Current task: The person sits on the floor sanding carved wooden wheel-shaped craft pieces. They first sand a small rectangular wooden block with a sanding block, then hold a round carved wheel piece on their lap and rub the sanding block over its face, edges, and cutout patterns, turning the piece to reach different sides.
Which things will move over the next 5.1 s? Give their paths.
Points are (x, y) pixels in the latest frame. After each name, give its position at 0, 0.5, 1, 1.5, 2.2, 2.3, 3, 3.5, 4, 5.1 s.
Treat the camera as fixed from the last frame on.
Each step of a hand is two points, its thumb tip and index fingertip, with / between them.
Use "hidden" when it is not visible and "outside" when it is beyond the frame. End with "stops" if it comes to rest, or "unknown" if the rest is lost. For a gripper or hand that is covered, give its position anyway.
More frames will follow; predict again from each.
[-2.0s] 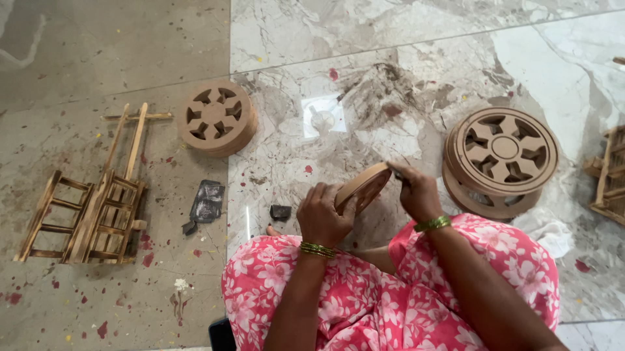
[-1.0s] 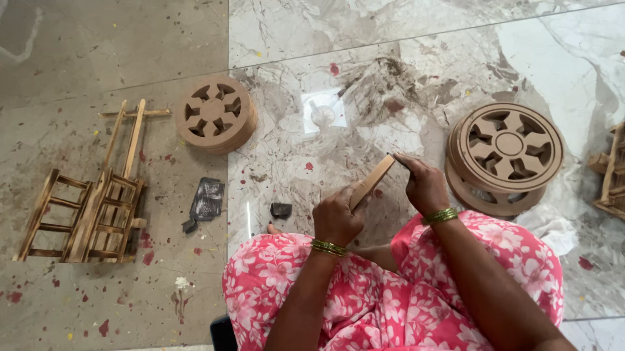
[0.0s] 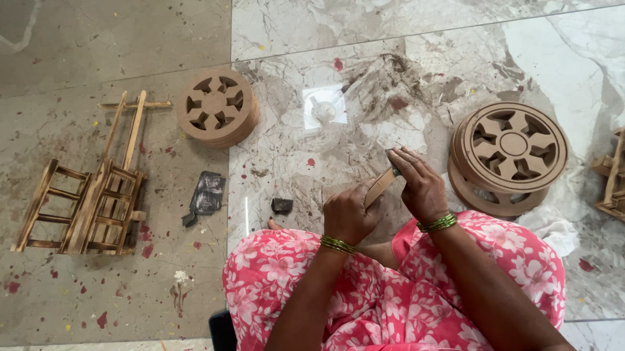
carved wooden wheel: (379, 188) (379, 186) (379, 182) (375, 187) (378, 186) (375, 187) (356, 184) (308, 166) (362, 195) (373, 197)
dark sandpaper piece: (393, 162) (394, 161) (378, 183) (389, 173) (385, 181) (390, 172) (427, 159) (442, 149) (404, 157) (376, 175)
left hand: (379, 198)/(371, 182) (380, 198)/(372, 181) (374, 191)/(367, 183) (378, 192)/(369, 180) (380, 193)/(370, 180) (378, 195)/(371, 177) (348, 172)/(343, 171) (287, 171)/(290, 168) (330, 190)/(337, 198) (335, 184)/(353, 194)
right hand: (411, 174)/(390, 152) (411, 175)/(391, 152) (395, 187)/(377, 182) (404, 179)/(388, 168) (397, 184)/(383, 177) (400, 177)/(386, 170) (430, 158)/(426, 148) (450, 145)/(445, 147) (409, 156)/(413, 155) (380, 185)/(377, 171)

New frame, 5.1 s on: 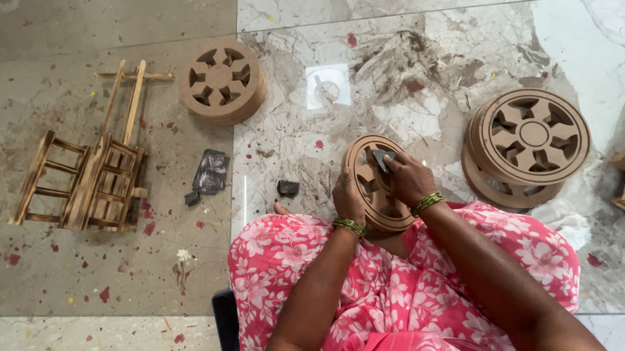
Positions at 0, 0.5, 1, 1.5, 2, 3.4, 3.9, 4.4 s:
dark sandpaper piece: (384, 160) (418, 148) (383, 176) (390, 163) (390, 158) (379, 180) (399, 182) (366, 169)
left hand: (342, 168)/(359, 179) (345, 165)/(360, 177) (344, 166)/(358, 177) (342, 168)/(356, 176) (341, 167)/(355, 175) (341, 167)/(356, 175) (344, 167)/(357, 177) (347, 168)/(359, 166)
right hand: (387, 170)/(385, 156) (419, 150)/(423, 144) (382, 190)/(383, 183) (388, 179)/(392, 177) (390, 177)/(390, 169) (382, 194)/(378, 183) (398, 199)/(407, 200) (368, 189)/(364, 171)

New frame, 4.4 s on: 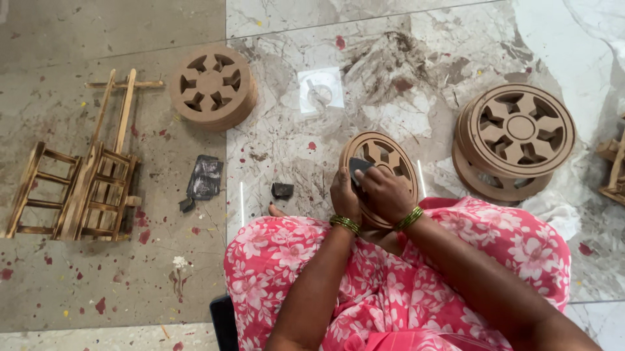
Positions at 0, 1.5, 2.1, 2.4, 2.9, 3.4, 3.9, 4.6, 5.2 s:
carved wooden wheel: (380, 179) (369, 176) (370, 174) (369, 173) (369, 173) (370, 173) (369, 172) (377, 180) (379, 179)
dark sandpaper piece: (359, 170) (364, 179) (356, 184) (364, 177) (360, 182) (359, 189) (393, 162) (354, 174) (355, 177)
left hand: (341, 169)/(353, 167) (329, 173)/(348, 166) (327, 171)/(347, 165) (329, 169)/(347, 163) (329, 170)/(347, 164) (329, 170)/(347, 164) (329, 166)/(344, 157) (335, 167)/(351, 165) (338, 167)/(355, 167)
right hand: (363, 189)/(358, 171) (370, 191)/(362, 181) (363, 215)/(358, 190) (368, 199)/(365, 180) (362, 207)/(363, 187) (363, 208)/(357, 190) (397, 162)/(395, 160) (354, 192)/(350, 180) (357, 198)/(353, 180)

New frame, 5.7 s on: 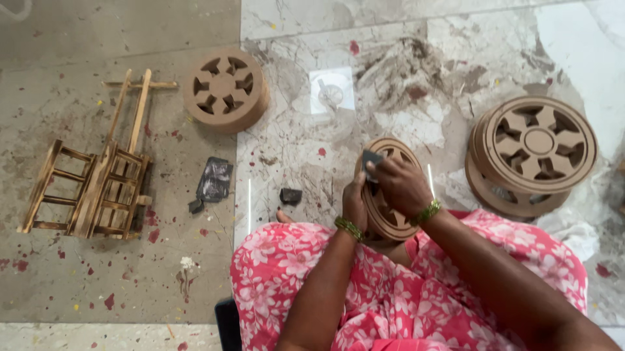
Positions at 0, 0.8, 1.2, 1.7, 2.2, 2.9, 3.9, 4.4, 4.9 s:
dark sandpaper piece: (372, 162) (376, 151) (385, 142) (401, 141) (415, 145) (399, 137) (417, 145) (395, 143) (376, 154)
left hand: (358, 174)/(372, 172) (375, 191)/(381, 190) (377, 191)/(380, 188) (378, 193)/(382, 187) (380, 193)/(383, 187) (382, 194)/(385, 187) (381, 194)/(384, 186) (381, 194)/(385, 189) (380, 192)/(383, 191)
right hand: (379, 181)/(370, 166) (378, 165)/(372, 153) (389, 159)/(381, 146) (402, 154)/(399, 142) (415, 164)/(414, 149) (400, 153)/(394, 137) (410, 162)/(414, 152) (406, 164)/(399, 135) (382, 168)/(376, 143)

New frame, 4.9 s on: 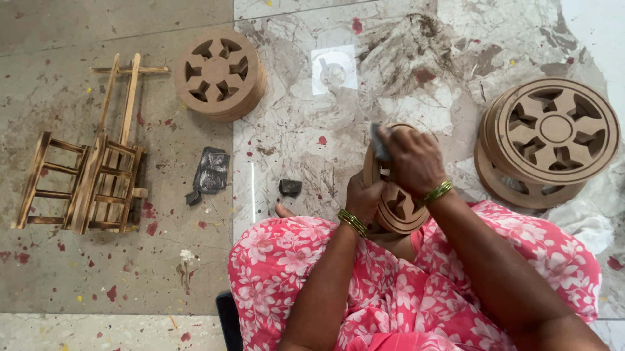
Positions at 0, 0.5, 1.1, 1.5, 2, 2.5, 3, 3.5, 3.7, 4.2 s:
dark sandpaper piece: (380, 141) (377, 147) (377, 148) (420, 132) (421, 136) (405, 129) (385, 140) (377, 152) (413, 129) (396, 132)
right hand: (386, 156)/(380, 129) (394, 159)/(375, 136) (396, 156)/(374, 134) (424, 149)/(421, 137) (415, 156)/(421, 132) (407, 142)/(407, 119) (390, 145)/(380, 123) (389, 164)/(373, 143) (414, 142)/(417, 129) (402, 142)/(396, 120)

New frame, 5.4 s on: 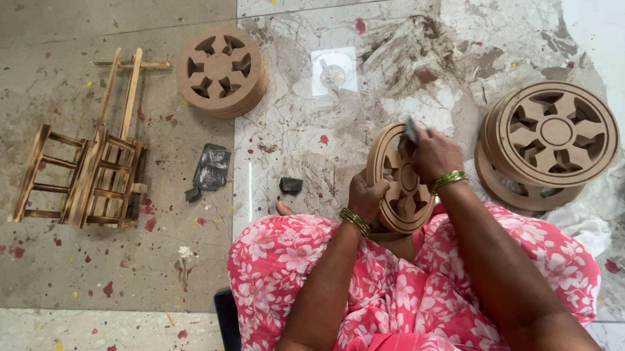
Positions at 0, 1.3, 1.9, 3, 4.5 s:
carved wooden wheel: (402, 178) (394, 166) (398, 178) stops
dark sandpaper piece: (411, 130) (431, 122) (410, 146) (411, 134) (389, 138)
left hand: (386, 180)/(390, 175) (361, 160)/(368, 161) (368, 162)/(352, 162) (379, 176)/(375, 156) (381, 175)/(377, 155)
right hand: (410, 145)/(415, 123) (433, 130)/(437, 130) (417, 159)/(413, 145) (416, 148)/(413, 132) (396, 141)/(388, 118)

